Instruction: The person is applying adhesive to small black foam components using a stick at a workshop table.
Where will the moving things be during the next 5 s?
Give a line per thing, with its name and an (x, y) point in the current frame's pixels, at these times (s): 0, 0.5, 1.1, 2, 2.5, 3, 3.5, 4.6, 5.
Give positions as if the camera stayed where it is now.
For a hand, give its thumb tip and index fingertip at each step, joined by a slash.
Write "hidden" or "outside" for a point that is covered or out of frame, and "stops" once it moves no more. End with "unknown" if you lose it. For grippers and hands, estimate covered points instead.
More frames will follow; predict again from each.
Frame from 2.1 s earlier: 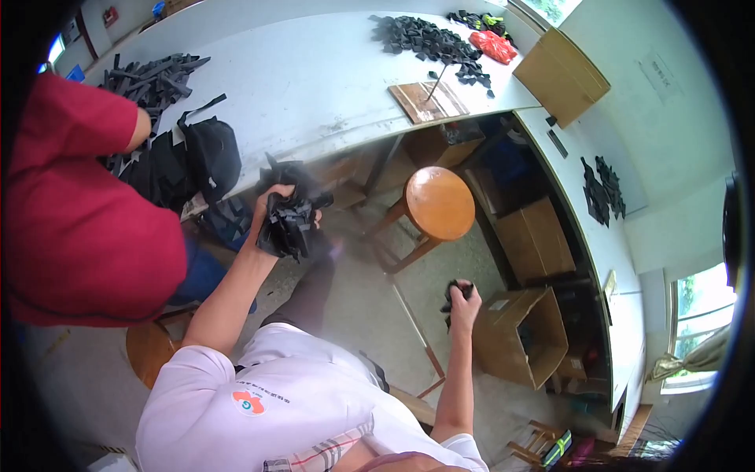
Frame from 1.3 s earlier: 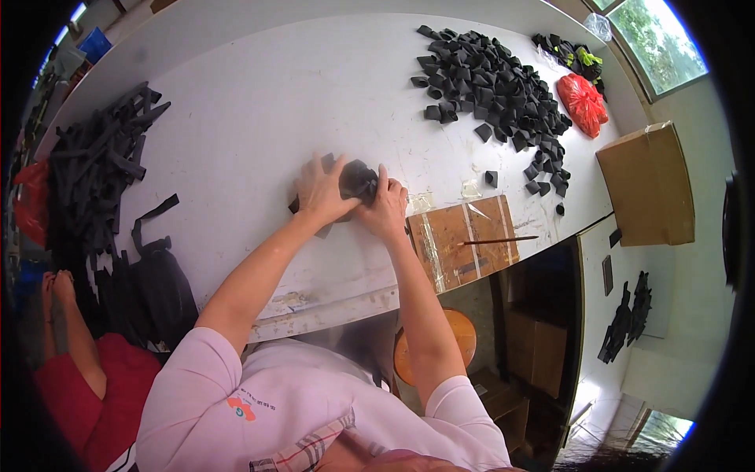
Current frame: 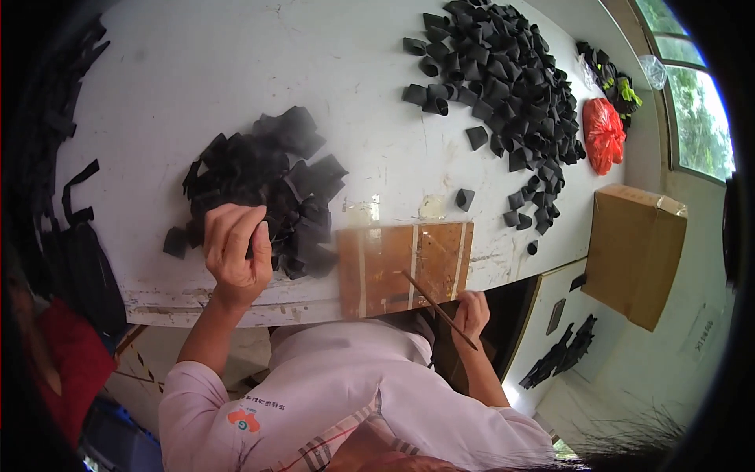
wooden board with upright stick: (405, 269) (397, 254) (405, 267) stops
small black fabric piece: hidden hidden (405, 325) (408, 306) (435, 320) (449, 309) (455, 317) (465, 316) hidden
left hand: (260, 224)/(262, 208) (325, 160)/(324, 152) (392, 327)/(396, 316) (395, 310)/(395, 311) (419, 306)/(423, 295) (438, 303)/(445, 294) (463, 328)/(473, 319) (460, 322)/(468, 322) (330, 161)/(317, 158)
right hand: (466, 301)/(461, 294) (474, 253)/(475, 247) (415, 307)/(410, 308) (410, 309)/(414, 307) (453, 317)/(446, 329) (469, 293)/(458, 303) (467, 307)/(452, 297) (451, 313)/(460, 312) (516, 265)/(497, 252)

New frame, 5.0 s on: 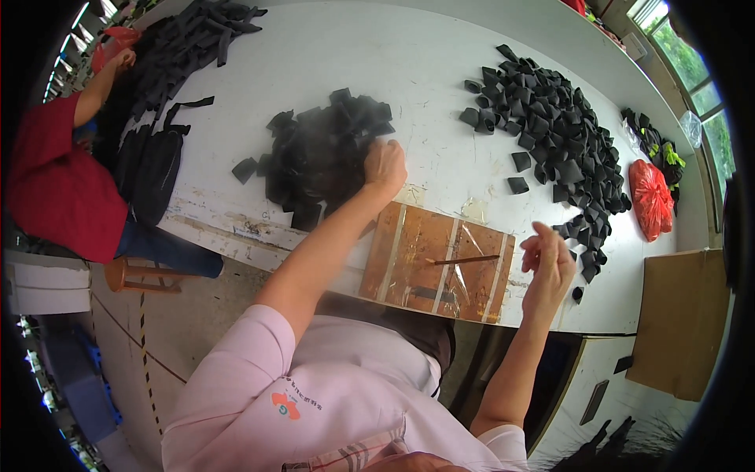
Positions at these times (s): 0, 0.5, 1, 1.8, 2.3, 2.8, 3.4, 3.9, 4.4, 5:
small black fabric piece: hidden (416, 275) (418, 268) (448, 278) (472, 255) (472, 245) (477, 244) (468, 241) (472, 246) hidden
left hand: (397, 157)/(387, 152) (408, 270)/(417, 264) (413, 271)/(412, 271) (433, 264)/(439, 254) (461, 246)/(471, 229) (456, 224)/(468, 226) (466, 243)/(473, 229) (457, 237)/(455, 238) (461, 254)/(458, 258) (382, 183)/(374, 177)
right hand: (552, 232)/(534, 228) (422, 259)/(408, 249) (428, 271)/(436, 260) (462, 272)/(455, 281) (491, 242)/(475, 249) (470, 262)/(485, 251) (478, 263)/(492, 248) (468, 254)/(481, 250) (474, 255)/(482, 252) (515, 263)/(500, 260)

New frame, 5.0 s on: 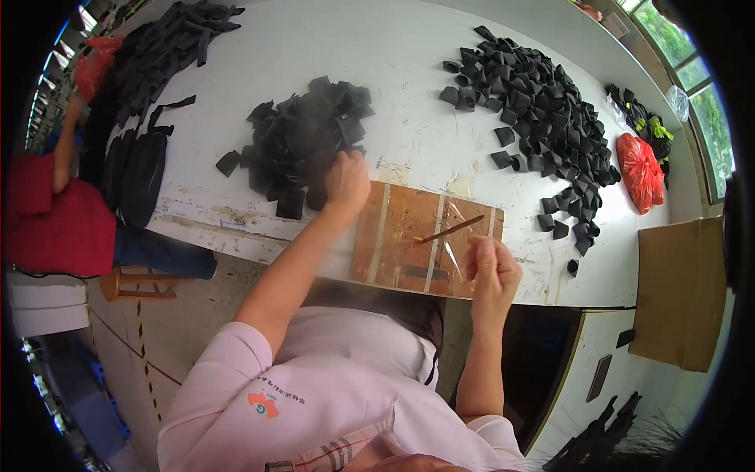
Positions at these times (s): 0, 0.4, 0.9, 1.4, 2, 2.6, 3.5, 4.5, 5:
small black fabric piece: (354, 152) (372, 184) (417, 223) (450, 248) (458, 223) (458, 208) (466, 219) hidden hidden
small black fabric piece: hidden hidden hidden hidden hidden hidden hidden (409, 216) (410, 235)
left hand: (367, 167)/(358, 162) (362, 175)/(364, 174) (405, 233)/(404, 227) (434, 227)/(445, 216) (450, 202)/(459, 194) (440, 197)/(447, 189) (434, 218)/(433, 205) (399, 235)/(396, 235) (403, 243)/(403, 239)
right hand: (506, 235)/(490, 233) (400, 250)/(401, 249) (419, 246)/(426, 237) (472, 234)/(459, 255) (481, 204)/(466, 226) (456, 237)/(479, 214) (482, 227)/(483, 224) (400, 247)/(412, 235) (406, 258)/(419, 246)

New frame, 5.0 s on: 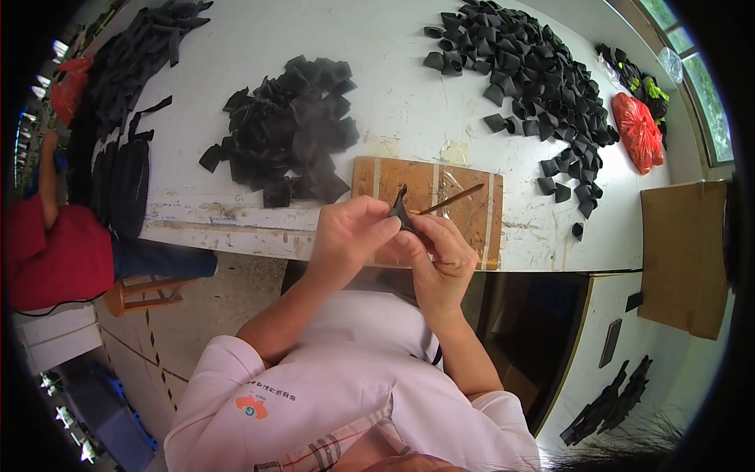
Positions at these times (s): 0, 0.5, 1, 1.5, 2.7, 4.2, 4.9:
small black fabric piece: (401, 210) (403, 219) (427, 227) (452, 201) (456, 185) (454, 226) hidden
left hand: (394, 220)/(394, 216) (400, 224)/(394, 223) (410, 226)/(413, 212) (438, 180)/(448, 172) (452, 185)/(454, 173) (434, 238)/(430, 234) (334, 196)/(325, 182)
right hand: (399, 235)/(412, 221) (408, 238)/(417, 221) (447, 224)/(439, 229) (472, 175)/(459, 196) (463, 201)/(474, 187) (449, 252)/(467, 243) (549, 184)/(545, 177)

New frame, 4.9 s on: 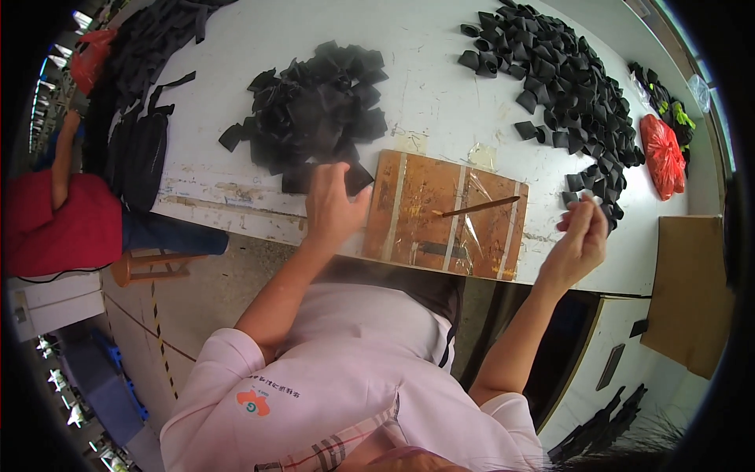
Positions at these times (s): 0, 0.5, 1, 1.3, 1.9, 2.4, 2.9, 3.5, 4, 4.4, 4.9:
small black fabric piece: (357, 178) (397, 210) (409, 255) (408, 257) (420, 220) (468, 249) (493, 204) (504, 203) (492, 197) stops
left hand: (356, 187)/(348, 172) (375, 222)/(379, 213) (407, 233)/(411, 240) (402, 248)/(401, 249) (416, 238)/(416, 236) (443, 228)/(450, 218) (474, 178)/(481, 170) (481, 180)/(484, 177) (452, 173)/(459, 171) (480, 205)/(478, 205) (464, 192)/(472, 199)
right hand: (577, 201)/(573, 193) (403, 216)/(400, 215) (427, 243)/(424, 233) (425, 244)/(426, 229) (424, 241)/(432, 236) (481, 240)/(467, 253) (504, 177)/(488, 201) (479, 220)/(508, 195) (486, 210)/(493, 200) (494, 211)/(499, 201) (496, 209)/(501, 205)

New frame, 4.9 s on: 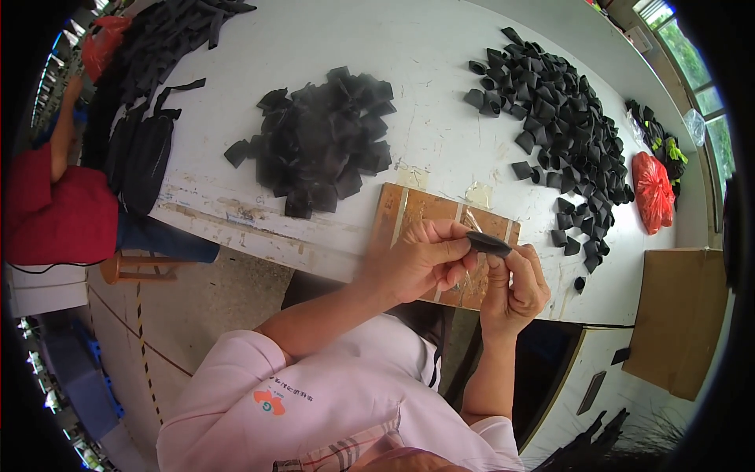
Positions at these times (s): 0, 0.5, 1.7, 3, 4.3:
small black fabric piece: hidden (382, 153) (387, 220) (421, 262) (491, 254)
left hand: (463, 235)/(470, 241) (379, 169)/(378, 162) (378, 218)/(377, 219) (410, 259)/(412, 247) (492, 250)/(504, 229)
right hand: (492, 252)/(497, 249) (511, 253)/(504, 245) (398, 225)/(407, 217) (431, 262)/(430, 258) (504, 236)/(492, 237)

